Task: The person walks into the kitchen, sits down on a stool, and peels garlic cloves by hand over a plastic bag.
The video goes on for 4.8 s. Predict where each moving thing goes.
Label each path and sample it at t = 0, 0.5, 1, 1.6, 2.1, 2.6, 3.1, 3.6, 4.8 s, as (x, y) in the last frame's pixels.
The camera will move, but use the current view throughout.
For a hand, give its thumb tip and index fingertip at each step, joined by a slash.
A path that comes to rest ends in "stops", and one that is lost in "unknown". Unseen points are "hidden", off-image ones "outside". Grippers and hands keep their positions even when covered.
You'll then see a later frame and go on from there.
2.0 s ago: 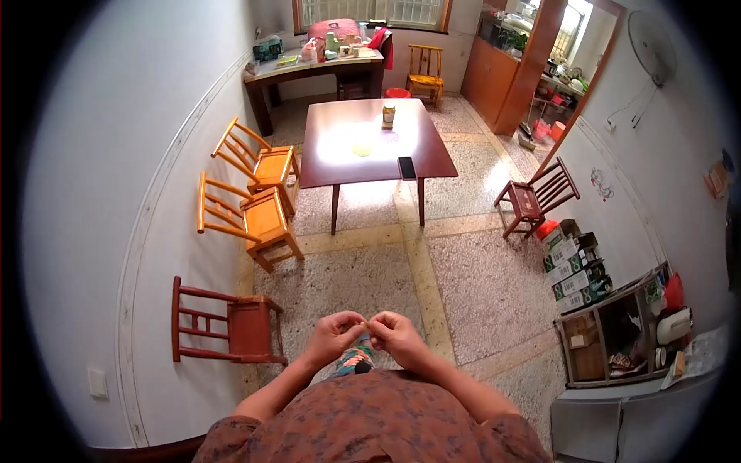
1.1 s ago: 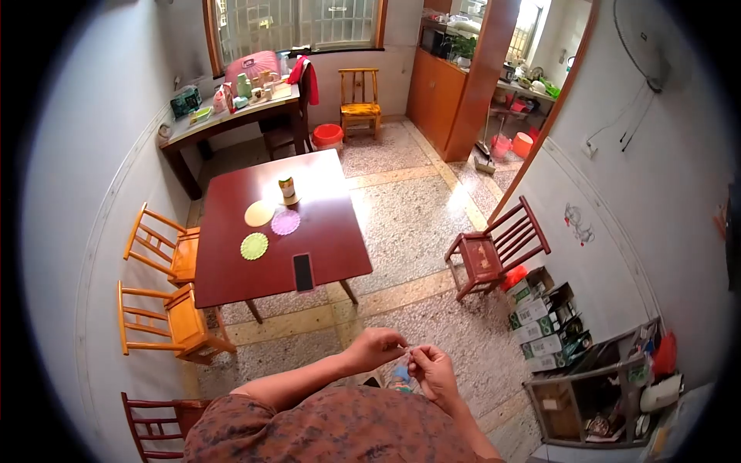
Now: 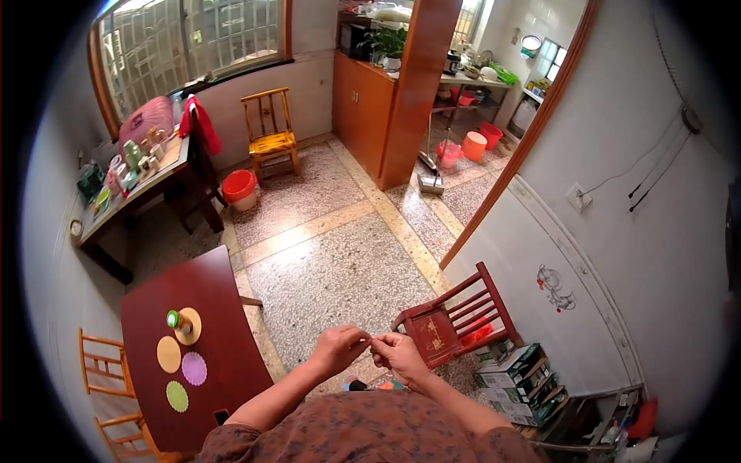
white garlic cloves: (370, 339) (376, 226) (401, 160) (428, 120) (465, 113) (485, 112) (497, 107) (508, 104) (477, 79)
left hand: (367, 343)/(366, 340) (374, 226)/(374, 223) (398, 161)/(397, 159) (425, 118)/(425, 116) (463, 111)/(462, 109) (483, 110)/(484, 109) (496, 105)/(496, 103) (507, 102)/(507, 101) (478, 79)/(478, 78)
right hand: (374, 341)/(370, 344) (376, 226)/(374, 231) (400, 163)/(400, 167) (428, 121)/(426, 123) (464, 115)/(463, 116) (485, 115)/(485, 115) (497, 110)/(496, 110) (507, 106)/(508, 107) (477, 80)/(478, 81)

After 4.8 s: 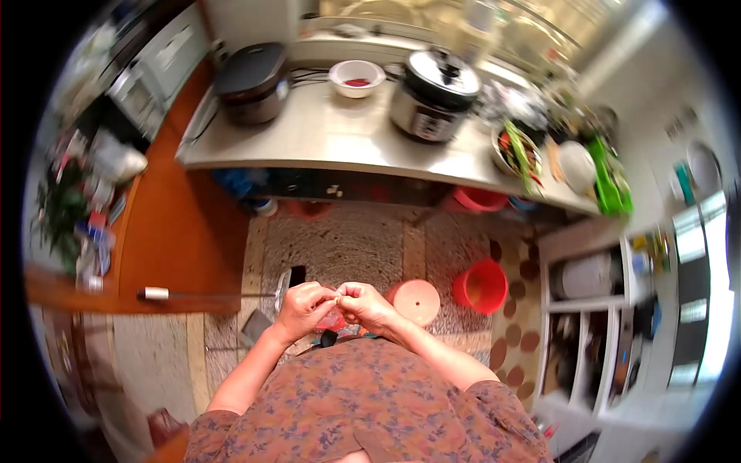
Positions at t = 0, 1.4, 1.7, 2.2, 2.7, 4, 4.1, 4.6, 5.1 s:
white garlic cloves: (337, 296) (307, 324) (312, 323) (314, 324) (316, 320) (317, 301) (317, 301) (314, 303) (313, 310)
left hand: (333, 302)/(333, 298) (308, 324)/(306, 324) (312, 323)/(311, 322) (314, 325)/(313, 323) (316, 320)/(315, 319) (318, 304)/(315, 302) (317, 304)/(315, 303) (314, 305)/(312, 305) (312, 314)/(309, 311)
right hand: (336, 299)/(339, 302) (325, 295)/(327, 297) (322, 306)/(319, 306) (320, 307)/(318, 309) (315, 312)/(319, 312) (317, 300)/(319, 299) stops

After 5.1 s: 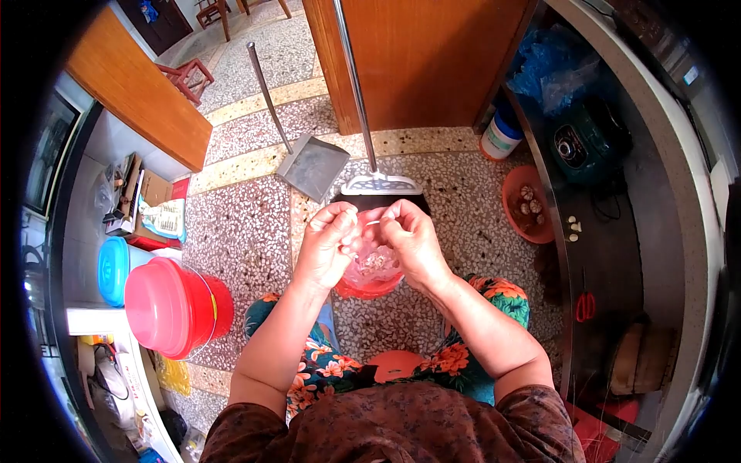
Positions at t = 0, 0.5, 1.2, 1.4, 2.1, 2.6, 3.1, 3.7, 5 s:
white garlic cloves: (357, 220) (370, 219) (369, 228) (368, 228) (355, 223) (330, 209) (310, 210) (316, 209) (354, 220)
left hand: (345, 217)/(350, 208) (364, 224)/(370, 219) (356, 234)/(363, 227) (358, 235)/(363, 228) (348, 220)/(354, 214) (323, 209)/(329, 201) (303, 210)/(311, 203) (311, 210)/(318, 204) (349, 223)/(353, 214)
right hand: (380, 218)/(381, 223) (377, 224)/(376, 222) (370, 229)/(369, 232) (372, 231)/(372, 234) (374, 228)/(372, 231) (367, 241)/(370, 240) (375, 253)/(375, 251) (372, 246)/(376, 244) (356, 226)/(362, 225)

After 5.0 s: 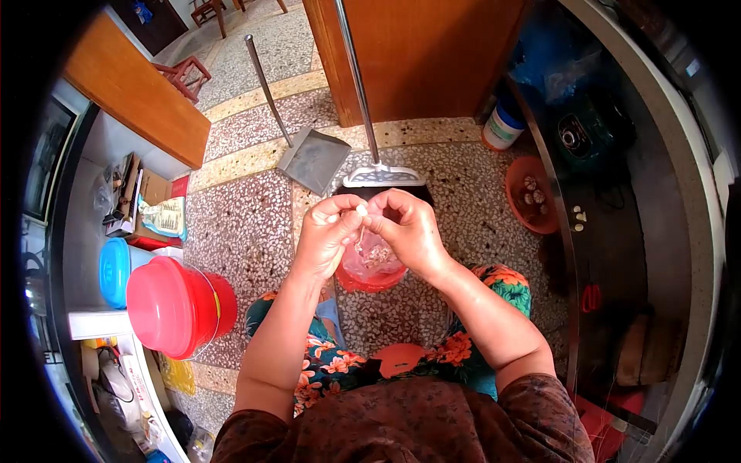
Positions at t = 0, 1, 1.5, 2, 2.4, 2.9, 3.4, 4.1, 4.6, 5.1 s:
white garlic cloves: (361, 211) (352, 211) (358, 213) (351, 210) (350, 208) (354, 212) (354, 212) (340, 219) stops
left hand: (356, 214)/(361, 204) (350, 214)/(349, 204) (363, 219)/(358, 209) (346, 213)/(348, 203) (346, 207)/(350, 203) (347, 208)/(351, 210) (344, 209)/(352, 208) (333, 216)/(338, 217) (328, 219)/(333, 220) (326, 219)/(333, 218)
right hand: (364, 217)/(369, 216) (368, 206)/(365, 209) (366, 209)/(369, 218) (367, 202)/(364, 211) (357, 214)/(356, 217) (367, 216)/(371, 211) (362, 209)/(362, 216) (377, 236)/(377, 237) (378, 241)/(378, 240) (377, 244)/(379, 240)

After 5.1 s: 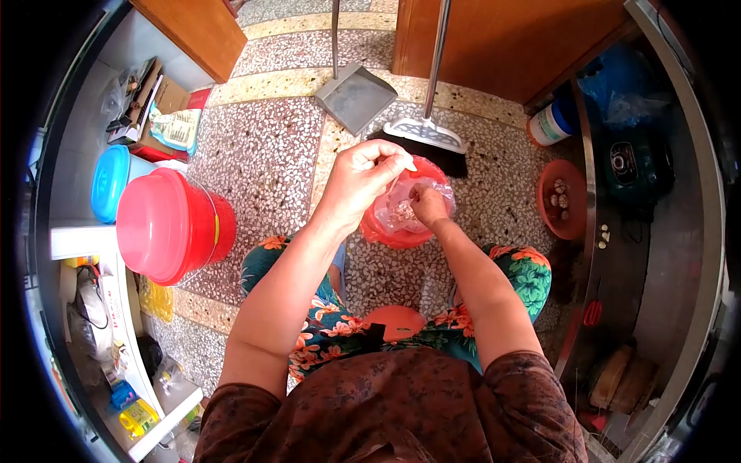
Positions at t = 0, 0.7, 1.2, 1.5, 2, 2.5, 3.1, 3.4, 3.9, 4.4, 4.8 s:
white garlic cloves: (410, 164) (410, 164) (420, 168) (443, 172) (445, 165) (440, 165) (439, 169) (438, 172) (435, 170) (410, 161) (395, 160)
left hand: (401, 159)/(407, 160) (404, 157)/(409, 161) (410, 161)/(418, 161) (434, 175)/(438, 171) (430, 162)/(434, 157) (435, 166)/(442, 157) (437, 170)/(439, 166) (439, 169)/(444, 165) (433, 173)/(435, 163) (405, 150)/(414, 154) (390, 149)/(397, 151)
right hand: (412, 200)/(415, 197) (414, 197)/(413, 192) (439, 168)/(424, 185) (445, 176)/(435, 186) (447, 172)/(444, 172) (450, 170)/(449, 176) (447, 172)/(445, 181) (451, 166)/(444, 178) (448, 167)/(445, 176) (445, 160)/(438, 173) (410, 190)/(410, 189)

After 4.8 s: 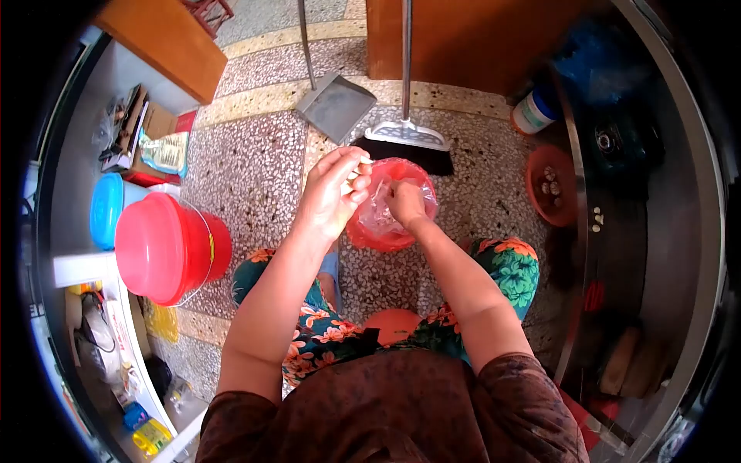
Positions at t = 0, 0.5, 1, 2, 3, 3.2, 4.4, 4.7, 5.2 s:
white garlic cloves: (361, 166) (360, 165) (375, 172) (411, 170) (389, 167) (386, 170) (350, 167) stops
left hand: (355, 155)/(362, 156) (353, 157)/(361, 157) (367, 162)/(374, 164) (403, 154)/(414, 151) (378, 150)/(397, 142) (378, 153)/(394, 146) (342, 149)/(358, 141) (338, 153)/(354, 143) (345, 152)/(363, 146)
right hand: (391, 193)/(392, 191) (394, 203)/(396, 197) (403, 205)/(401, 195) (444, 170)/(443, 164) (418, 162)/(420, 159) (410, 165)/(412, 161) (392, 186)/(396, 188) (389, 198)/(388, 194) (392, 202)/(393, 197)

